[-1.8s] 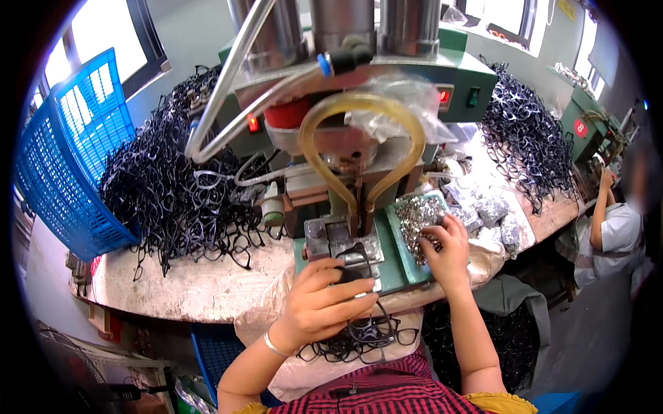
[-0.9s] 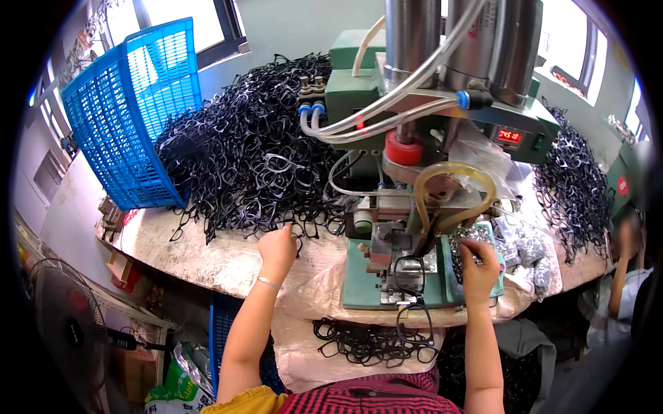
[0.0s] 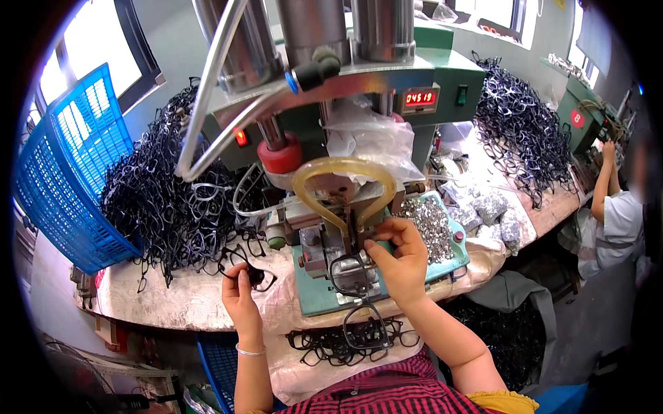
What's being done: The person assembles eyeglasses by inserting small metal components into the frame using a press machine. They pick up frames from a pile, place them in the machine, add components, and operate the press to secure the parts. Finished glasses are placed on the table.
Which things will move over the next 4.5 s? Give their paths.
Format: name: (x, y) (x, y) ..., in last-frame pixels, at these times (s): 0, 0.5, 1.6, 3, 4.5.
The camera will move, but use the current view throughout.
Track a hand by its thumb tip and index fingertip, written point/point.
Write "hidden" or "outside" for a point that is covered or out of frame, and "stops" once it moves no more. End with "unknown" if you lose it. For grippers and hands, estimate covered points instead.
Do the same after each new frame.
black eyeglass frame: (249, 272) (265, 274) (380, 291) hidden hidden
black eyeglass frame: hidden hidden (238, 272) (250, 243) (393, 291)
left hand: (242, 273)/(243, 267) (281, 284)/(279, 273) (289, 238)/(260, 213) (251, 254)/(256, 243) (242, 266)/(236, 268)
right hand: (366, 244)/(377, 226) (359, 262)/(367, 224) (419, 228)/(417, 222) (359, 256)/(369, 224) (461, 258)/(462, 252)

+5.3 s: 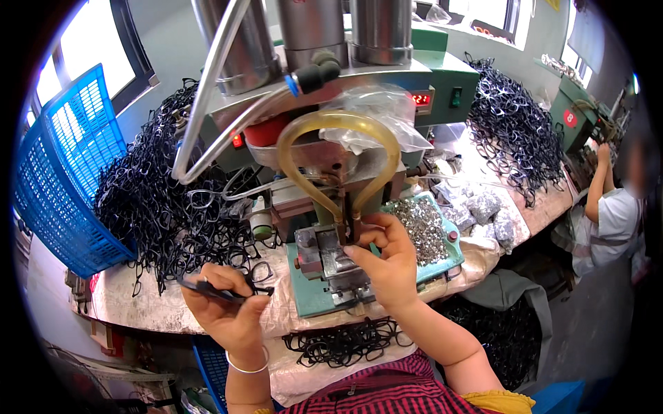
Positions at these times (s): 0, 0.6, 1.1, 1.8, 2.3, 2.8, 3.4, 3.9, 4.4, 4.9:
black eyeglass frame: (225, 292) (355, 300) (353, 302) (353, 302) (353, 302) hidden hidden hidden hidden hidden
black eyeglass frame: hidden hidden hidden (226, 263) (236, 271) (346, 297) (354, 301) (354, 301) (354, 301) hidden
black eyeglass frame: hidden hidden hidden hidden hidden (231, 295) (231, 295) (231, 295) (235, 269) (235, 250)
left hand: (262, 291)/(224, 276) (365, 307)/(369, 295) (195, 314)/(187, 308) (225, 258)/(230, 266) (225, 274)/(226, 263) (347, 314)/(354, 301) (264, 331)/(260, 326) (226, 294)/(235, 285) (234, 267)/(235, 265) (257, 261)/(258, 247)
right hand: (350, 251)/(363, 218) (404, 229)/(407, 223) (449, 231)/(448, 227) (425, 261)/(428, 255) (353, 247)/(365, 226) (394, 250)/(394, 234) (438, 228)/(437, 221) (425, 230)/(424, 226) (368, 243)/(374, 223) (356, 254)/(362, 224)

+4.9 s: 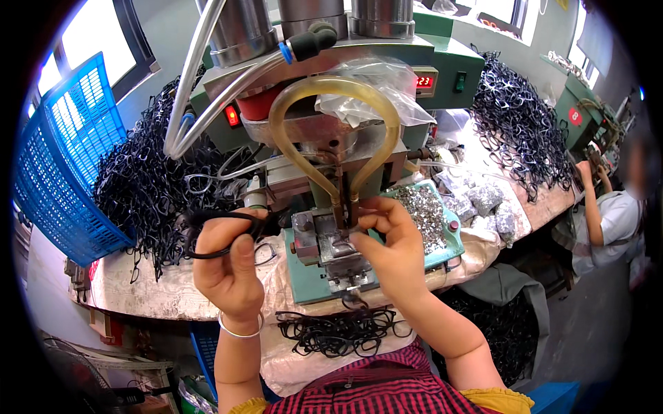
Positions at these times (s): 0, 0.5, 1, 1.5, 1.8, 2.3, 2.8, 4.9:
black eyeglass frame: (230, 232) (353, 292) (359, 290) (359, 290) (359, 290) hidden hidden hidden
black eyeglass frame: hidden (242, 275) (242, 275) (213, 278) (214, 268) (227, 253) hidden hidden
left hand: (252, 243)/(254, 230) (350, 300)/(361, 289) (189, 301)/(185, 296) (207, 275)/(206, 276) (225, 263)/(224, 267) (229, 256)/(227, 256) (369, 309)/(363, 308) (195, 246)/(187, 240)
right hand: (355, 241)/(362, 210) (415, 232)/(418, 226) (448, 221)/(448, 216) (451, 241)/(453, 234) (405, 245)/(403, 237) (348, 236)/(359, 206) (393, 225)/(397, 218) (389, 245)/(393, 236)

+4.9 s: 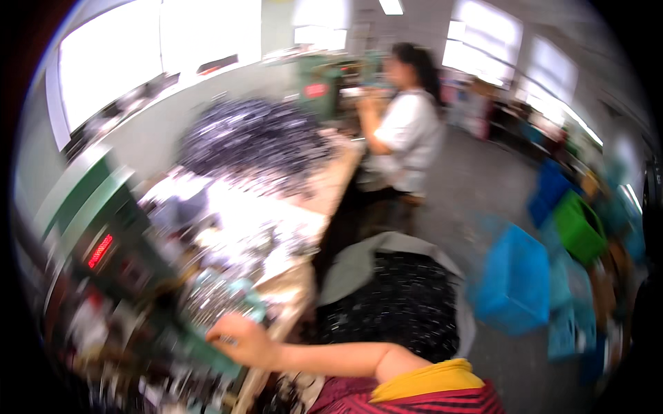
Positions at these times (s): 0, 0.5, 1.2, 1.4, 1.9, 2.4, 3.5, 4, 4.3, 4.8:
black eyeglass frame: hidden outside (230, 387) (232, 387) (246, 373) (246, 373) hidden hidden hidden hidden
black eyeglass frame: hidden hidden hidden hidden hidden (165, 413) (198, 405) stops
clear gray eyeglass frame: (90, 388) (90, 388) (90, 388) (90, 388) (90, 388) (90, 388) (90, 388) (90, 388) (90, 388) outside
right hand: (215, 343)/(211, 335) (182, 356)/(172, 331) (232, 301)/(231, 296) (225, 319)/(220, 313) (229, 298)/(224, 297) (256, 303)/(253, 299) (205, 335)/(193, 321) (235, 298)/(231, 295) (218, 302)/(216, 298) (283, 298)/(280, 295)

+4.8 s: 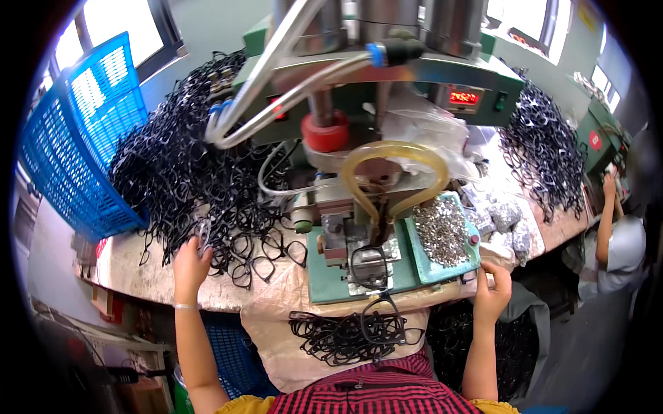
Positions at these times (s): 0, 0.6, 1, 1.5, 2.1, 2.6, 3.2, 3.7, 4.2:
clear gray eyeglass frame: (203, 234) (237, 251) (368, 305) (382, 287) (327, 341) stops
black eyeglass frame: hidden hidden hidden hidden hidden (240, 236) (220, 231) (363, 291) (386, 291)
left hand: (205, 249)/(199, 246) (248, 253)/(248, 247) (365, 312)/(375, 304) (354, 312)/(361, 307) (251, 228)/(248, 225) (230, 216)/(237, 214) (222, 211)/(253, 218) (374, 276)/(380, 293) (233, 285)/(232, 283)
right hand: (481, 269)/(483, 265) (383, 239)/(395, 214) (401, 245)/(403, 224) (457, 236)/(456, 232) (444, 233)/(445, 226) (404, 237)/(405, 229) (373, 238)/(381, 211) (436, 240)/(440, 234) (466, 230)/(464, 224)

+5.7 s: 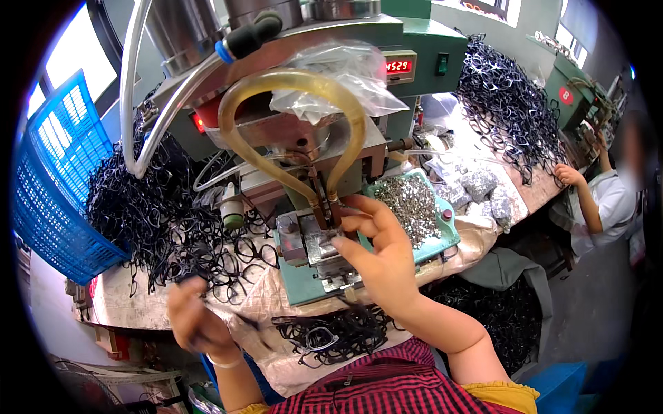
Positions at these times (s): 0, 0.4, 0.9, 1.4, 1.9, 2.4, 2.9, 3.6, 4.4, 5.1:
black eyeglass frame: (220, 306) (335, 286) (339, 292) (342, 292) (342, 292) hidden hidden hidden hidden hidden
black eyeglass frame: hidden hidden hidden hidden (238, 271) (221, 268) (335, 285) (343, 291) (343, 291) hidden
black eyeglass frame: hidden hidden hidden hidden hidden hidden hidden hidden (208, 249) (330, 340)
left hand: (207, 300)/(209, 292) (335, 314)/(353, 297) (340, 325)/(346, 312) (224, 267)/(217, 235) (247, 260)/(239, 268) (194, 248)/(199, 248) (326, 306)/(344, 299) unknown
right hand: (338, 243)/(347, 200) (420, 219)/(422, 210) (406, 218)/(409, 215) (415, 202)/(416, 198) (366, 217)/(366, 209) (335, 237)/(353, 195) (408, 219)/(411, 212) (413, 208)/(416, 204) (366, 231)/(366, 221) (354, 249)/(351, 218)

